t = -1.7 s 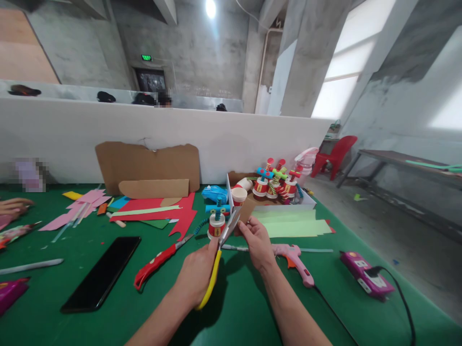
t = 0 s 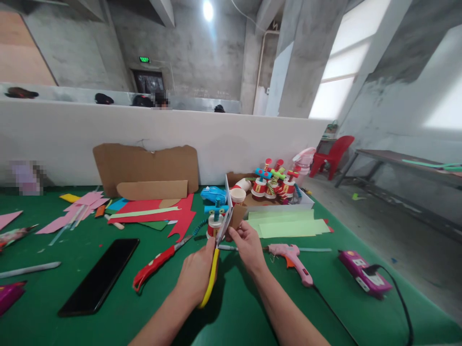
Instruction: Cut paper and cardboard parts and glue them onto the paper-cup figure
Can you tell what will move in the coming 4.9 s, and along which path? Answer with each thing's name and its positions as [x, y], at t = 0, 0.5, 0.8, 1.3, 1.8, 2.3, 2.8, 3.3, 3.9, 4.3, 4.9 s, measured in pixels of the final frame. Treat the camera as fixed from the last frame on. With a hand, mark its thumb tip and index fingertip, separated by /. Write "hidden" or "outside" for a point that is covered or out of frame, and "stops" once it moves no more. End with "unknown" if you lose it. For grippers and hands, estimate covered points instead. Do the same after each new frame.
scissors with yellow and red handles: [217, 245] [214, 243] [218, 246] [217, 245] [217, 244] [217, 245] [187, 235] [188, 236] [206, 243] [219, 249] [220, 249]
small brown cardboard strip: [236, 219] [241, 216] [242, 214] [237, 218] [236, 218] [235, 220] [223, 231] [219, 233] [240, 217] [248, 212] [244, 213]
left hand: [212, 255]/[215, 246] [210, 254]/[212, 243] [208, 257]/[214, 246] [206, 259]/[212, 244] [206, 257]/[212, 247] [208, 259]/[214, 249] [202, 232]/[197, 221] [207, 238]/[200, 223] [214, 249]/[213, 234] [213, 265]/[222, 244] [214, 263]/[221, 247]
right hand: [228, 227]/[232, 230] [233, 223]/[234, 224] [232, 224]/[236, 230] [225, 229]/[232, 237] [226, 228]/[234, 238] [226, 228]/[231, 236] [221, 240]/[221, 237] [226, 232]/[230, 232] [234, 222]/[234, 222] [241, 219]/[241, 218] [236, 221]/[237, 219]

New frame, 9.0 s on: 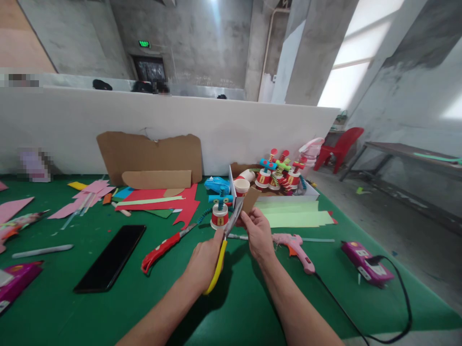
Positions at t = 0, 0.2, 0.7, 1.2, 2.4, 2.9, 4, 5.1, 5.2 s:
small brown cardboard strip: [249, 204] [250, 204] [248, 208] [249, 207] [246, 209] [246, 212] stops
left hand: [216, 253]/[224, 237] [218, 254]/[225, 239] [217, 249]/[223, 237] [219, 248]/[224, 237] [216, 247]/[222, 237] [218, 248]/[224, 235] [215, 243]/[220, 232] stops
right hand: [240, 211]/[240, 211] [245, 208]/[244, 209] [242, 210]/[246, 220] [244, 209]/[246, 218] [241, 211]/[245, 222] [244, 209]/[245, 219] [248, 207]/[247, 215] [250, 211]/[246, 210] [249, 211]/[245, 211]

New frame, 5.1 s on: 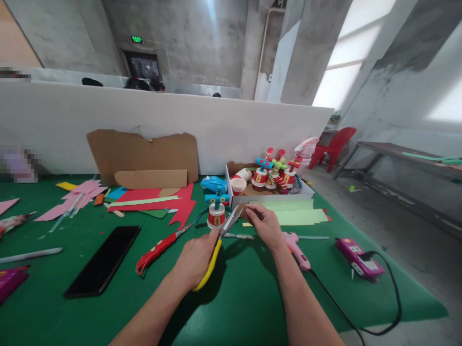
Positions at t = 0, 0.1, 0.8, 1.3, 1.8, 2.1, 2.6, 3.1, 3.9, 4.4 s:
scissors with yellow and red handles: [220, 236] [220, 236] [219, 234] [219, 235] [219, 236] [220, 236] [221, 237] [191, 243] [152, 309] [152, 309]
small brown cardboard strip: [245, 212] [244, 212] [242, 212] [242, 213] [242, 213] [242, 212] [243, 213] [243, 215] [236, 225] [240, 224]
left hand: [215, 244]/[219, 236] [215, 244]/[219, 235] [215, 245]/[219, 233] [214, 245]/[219, 233] [211, 246]/[218, 233] [214, 246]/[219, 234] [213, 248]/[218, 238] [186, 248]/[189, 238] [202, 233]/[207, 230] [211, 236]/[216, 233]
right hand: [247, 209]/[243, 209] [246, 210]/[241, 210] [242, 212]/[238, 211] [243, 211]/[238, 210] [242, 212]/[237, 211] [243, 212]/[238, 211] [244, 211]/[240, 211] [244, 209]/[244, 209] [243, 221]/[245, 225] [250, 219]/[251, 224]

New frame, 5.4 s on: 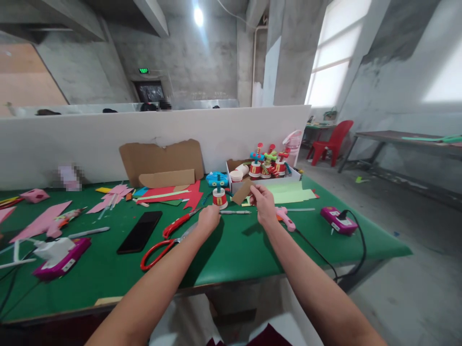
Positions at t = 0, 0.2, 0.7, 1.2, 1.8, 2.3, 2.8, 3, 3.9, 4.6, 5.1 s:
scissors with yellow and red handles: [177, 241] [177, 241] [177, 241] [177, 241] [177, 241] [177, 241] [177, 241] [180, 241] [173, 211] [185, 214] [181, 212]
small brown cardboard strip: [243, 191] [248, 188] [232, 199] [223, 200] [218, 197] [225, 198] [233, 199] [226, 202] [223, 205] [217, 207] [218, 208]
red utility knife: [178, 224] [178, 224] [178, 224] [178, 224] [178, 224] [178, 224] [178, 224] [178, 224] [185, 220] [194, 220] [194, 220]
left hand: [217, 214]/[216, 214] [215, 216]/[215, 219] [221, 214]/[226, 216] [211, 263]/[212, 271] [199, 241]/[206, 242] unknown
right hand: [250, 185]/[251, 191] [255, 181]/[257, 186] [236, 193]/[239, 196] [228, 194]/[231, 198] [224, 189]/[226, 194] unknown

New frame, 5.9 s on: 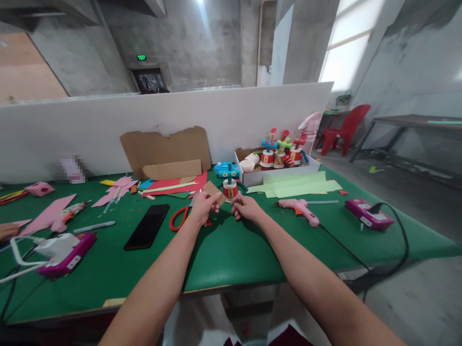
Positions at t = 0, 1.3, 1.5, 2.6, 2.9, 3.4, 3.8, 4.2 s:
small brown cardboard strip: [214, 193] [222, 193] [219, 188] [220, 189] [221, 189] [224, 192] [219, 188] [225, 192]
left hand: [224, 192]/[219, 195] [233, 198]/[227, 202] [229, 195]/[223, 199] [228, 191]/[222, 199] [230, 193]/[223, 199] [230, 196]/[226, 200] [228, 191]/[221, 199] [231, 195]/[228, 198]
right hand: [229, 206]/[231, 206] [229, 202]/[229, 208] [226, 202]/[227, 208] [225, 201]/[227, 205] [225, 201]/[226, 207] [228, 200]/[228, 206] [227, 195]/[227, 203] [233, 198]/[231, 205]

